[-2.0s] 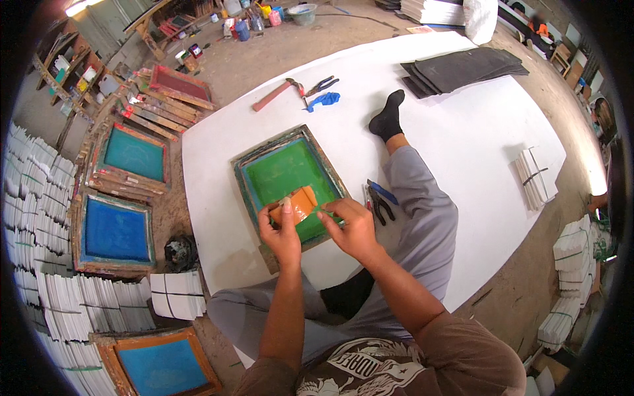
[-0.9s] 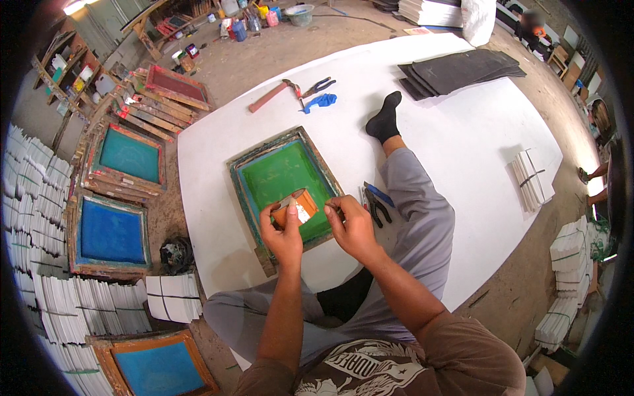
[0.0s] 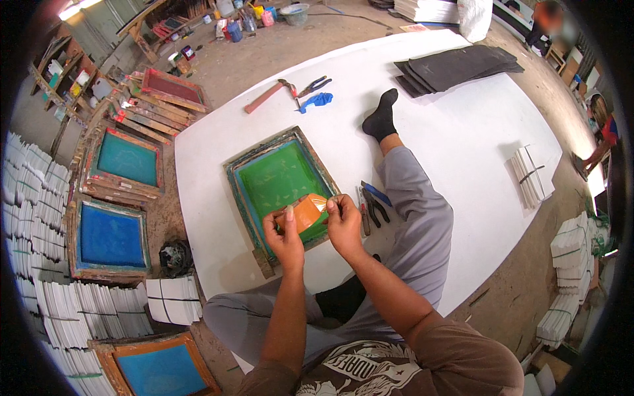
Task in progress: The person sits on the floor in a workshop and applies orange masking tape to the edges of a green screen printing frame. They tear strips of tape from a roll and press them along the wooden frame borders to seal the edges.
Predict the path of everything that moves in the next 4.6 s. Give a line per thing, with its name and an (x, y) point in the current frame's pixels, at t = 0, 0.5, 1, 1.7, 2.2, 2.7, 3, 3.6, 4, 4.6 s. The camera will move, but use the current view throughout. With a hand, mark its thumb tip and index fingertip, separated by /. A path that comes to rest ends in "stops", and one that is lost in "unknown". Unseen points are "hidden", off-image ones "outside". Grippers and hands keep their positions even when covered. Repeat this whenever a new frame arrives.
orange tape roll: (295, 217) (285, 225) (315, 226) (311, 216) (315, 228) (293, 244) (288, 245) (321, 248) (330, 234) (351, 221)
left hand: (289, 212)/(283, 212) (257, 227)/(276, 208) (288, 231)/(292, 218) (313, 209)/(302, 200) (292, 216)/(294, 212) (258, 229)/(268, 228) (253, 235)/(262, 231) (279, 255)/(281, 258) (265, 247)/(267, 254) (262, 254)/(261, 261)
right hand: (329, 201)/(330, 204) (344, 194)/(339, 198) (328, 199)/(330, 204) (317, 194)/(323, 198) (347, 204)/(354, 190) (322, 235)/(310, 227) (314, 235)/(309, 218) (324, 256)/(317, 236) (326, 248)/(319, 226) (348, 239)/(344, 220)

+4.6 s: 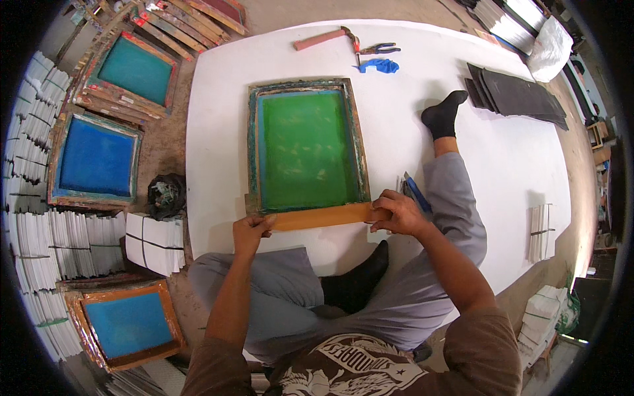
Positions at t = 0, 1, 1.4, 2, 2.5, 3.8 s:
orange tape roll: (381, 211) (393, 203) (385, 202) (383, 201) (381, 202) (386, 200)
blue utility knife: (418, 193) (418, 193) (418, 193) (418, 193) (418, 193) (408, 182)
left hand: (272, 217)/(268, 223) (266, 212)/(265, 217) (265, 210)/(261, 214) (268, 211)/(259, 213) (264, 210)/(256, 213) (259, 209)/(253, 206)
right hand: (374, 231)/(376, 209) (388, 219)/(388, 204) (380, 214)/(378, 203) (378, 211)/(376, 204) (376, 213)/(374, 204) (403, 190)/(407, 183)

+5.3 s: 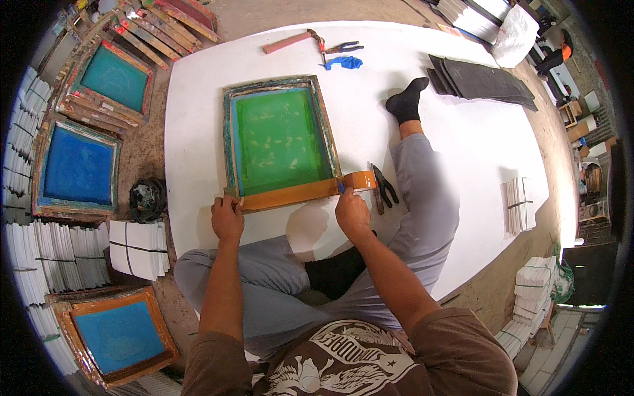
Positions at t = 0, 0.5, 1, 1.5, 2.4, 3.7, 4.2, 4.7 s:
orange tape roll: (360, 181) (360, 181) (360, 181) (357, 182) (375, 134) stops
strip of orange tape: hidden hidden (289, 196) (299, 195) (290, 197) (290, 185) (287, 182) (285, 182)
blue utility knife: (341, 187) (340, 191) (371, 169) (380, 163) stops
left hand: (239, 204)/(233, 203) (239, 203)/(234, 201) (238, 204)/(233, 203) (264, 201)/(255, 195) (256, 205)/(249, 203) (239, 190)/(238, 191) (235, 186)/(232, 182) (230, 190)/(231, 188)
right hand: (346, 197)/(349, 199) (344, 204)/(345, 205) (369, 178)/(374, 175) (352, 184)/(360, 178) (326, 183)/(327, 167) (340, 178)/(348, 168) (340, 178)/(341, 175) (341, 181)/(339, 175)

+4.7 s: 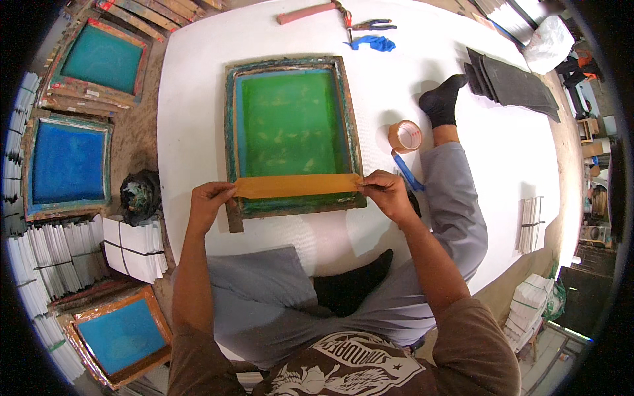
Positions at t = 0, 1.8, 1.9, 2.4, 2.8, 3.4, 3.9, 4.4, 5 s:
strip of orange tape: (297, 185) (214, 174) (217, 175) (303, 192) (343, 199) (371, 206) (323, 188) (313, 180) (311, 184)
left hand: (231, 190)/(233, 187) (208, 186)/(226, 180) (211, 187)/(230, 181) (290, 198)/(318, 197) (339, 203)/(357, 200) (354, 212)/(377, 213) (297, 203)/(319, 197) (235, 185)/(248, 174) (229, 190)/(239, 180)
right hand: (362, 188)/(360, 182) (332, 184)/(332, 171) (332, 184)/(331, 171) (411, 165)/(413, 148) (413, 168)/(415, 152) (364, 167)/(359, 149) (357, 184)/(354, 164) (372, 176)/(378, 163) (377, 171)/(383, 162)

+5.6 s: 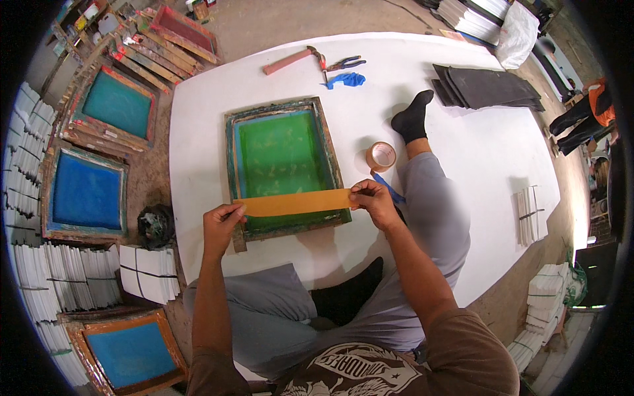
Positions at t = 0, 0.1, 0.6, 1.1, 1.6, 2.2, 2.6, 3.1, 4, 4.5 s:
strip of orange tape: (295, 203) (295, 205) (292, 211) (290, 214) (292, 213) (294, 218) (295, 228) stops
left hand: (242, 210)/(243, 206) (242, 210)/(243, 207) (243, 218)/(243, 215) (240, 220)/(238, 218) (243, 222)/(242, 219) (244, 227)/(243, 225) (247, 239)/(245, 237) (245, 240)/(248, 237) (242, 244)/(243, 237) (243, 246)/(242, 242)
right hand: (352, 195)/(354, 191) (350, 200)/(352, 195) (345, 207)/(346, 201) (345, 214)/(345, 208) (348, 209)/(347, 203) (343, 211)/(344, 208) (349, 222)/(347, 219) (348, 223)/(345, 221) stops

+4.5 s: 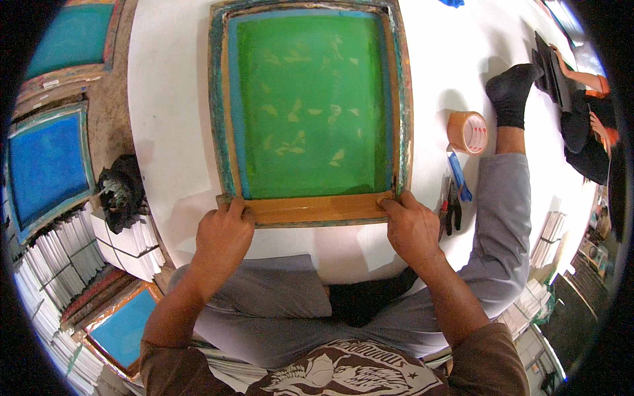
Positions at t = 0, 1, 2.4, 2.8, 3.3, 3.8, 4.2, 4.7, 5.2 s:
strip of orange tape: (316, 209) (318, 205) (320, 204) (320, 204) (323, 202) (328, 202) (323, 202) (328, 203) (317, 201)
left hand: (240, 224)/(239, 217) (243, 220)/(240, 214) (249, 212)/(247, 210) (253, 212)/(249, 211) (247, 209)/(247, 206) (284, 238)/(284, 204) (283, 234)/(283, 202) (319, 226)/(316, 202) (293, 231)/(276, 199)
right hand: (394, 212)/(387, 204) (391, 213)/(386, 204) (384, 209)/(389, 211) (383, 207)/(389, 209) (394, 208)/(388, 202) (376, 231)/(376, 201) (369, 228)/(363, 202) (343, 229)/(342, 200) (353, 227)/(353, 198)

